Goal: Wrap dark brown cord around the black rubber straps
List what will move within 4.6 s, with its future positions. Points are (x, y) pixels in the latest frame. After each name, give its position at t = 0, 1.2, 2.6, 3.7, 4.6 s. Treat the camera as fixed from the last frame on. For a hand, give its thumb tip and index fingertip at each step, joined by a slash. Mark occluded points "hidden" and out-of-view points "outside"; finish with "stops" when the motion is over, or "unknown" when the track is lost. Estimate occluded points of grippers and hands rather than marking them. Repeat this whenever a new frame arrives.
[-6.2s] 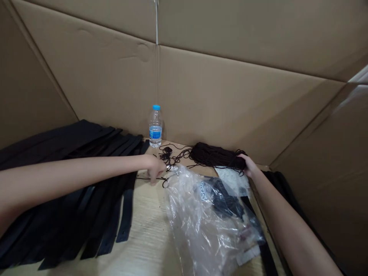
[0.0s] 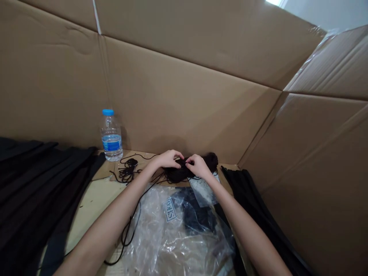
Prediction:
dark brown cord strand: (129, 228) (129, 231) (129, 231) (193, 144) (190, 153)
left hand: (179, 167)/(185, 161) (179, 161)/(184, 157) (184, 159)/(184, 162) (189, 160)/(189, 161) (173, 150)/(174, 154)
right hand: (187, 164)/(185, 164) (193, 157)/(189, 160) (188, 165)/(185, 166) (211, 131)/(205, 134) (217, 162)/(212, 161)

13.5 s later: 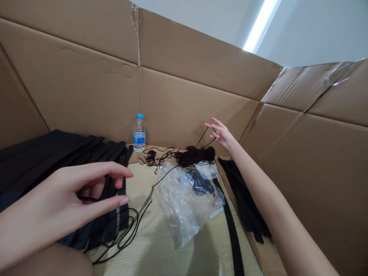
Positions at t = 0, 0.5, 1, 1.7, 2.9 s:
dark brown cord strand: (152, 189) (151, 202) (153, 203) (156, 208) (173, 153)
left hand: (125, 194)/(125, 177) (125, 196)/(129, 178) (125, 195)/(135, 178) (130, 191)/(133, 175) (156, 149)/(127, 156)
right hand: (211, 127)/(210, 120) (213, 131)/(211, 126) (220, 133)/(216, 129) (252, 125)/(249, 114) unknown

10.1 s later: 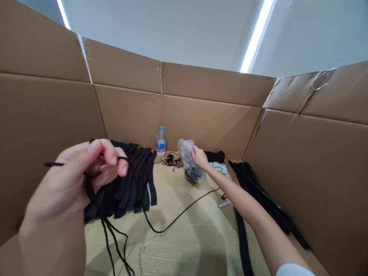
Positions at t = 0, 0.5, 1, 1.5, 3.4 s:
dark brown cord strand: (135, 184) (143, 183) (146, 174) (148, 171) (179, 243)
clear plastic bag with black pieces: (191, 162) (177, 141) (166, 148) (178, 147) (192, 159)
left hand: (110, 144)/(108, 167) (132, 140)/(130, 157) (135, 136)/(133, 150) (135, 137)/(133, 150) (180, 105)/(175, 106)
right hand: (188, 156)/(190, 153) (172, 138)/(173, 133) (161, 163)/(161, 152) (171, 156)/(173, 153) (204, 199)/(192, 176)

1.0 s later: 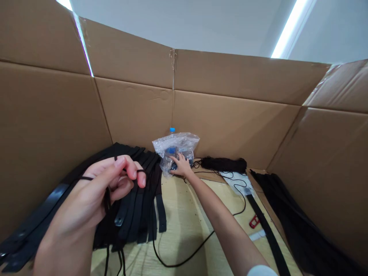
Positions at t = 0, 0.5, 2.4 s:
dark brown cord strand: (154, 242) (157, 226) outside
clear plastic bag with black pieces: (177, 153) (190, 152) (223, 185)
right hand: (170, 172)/(170, 157) (182, 163)/(184, 159) (247, 260)/(219, 206)

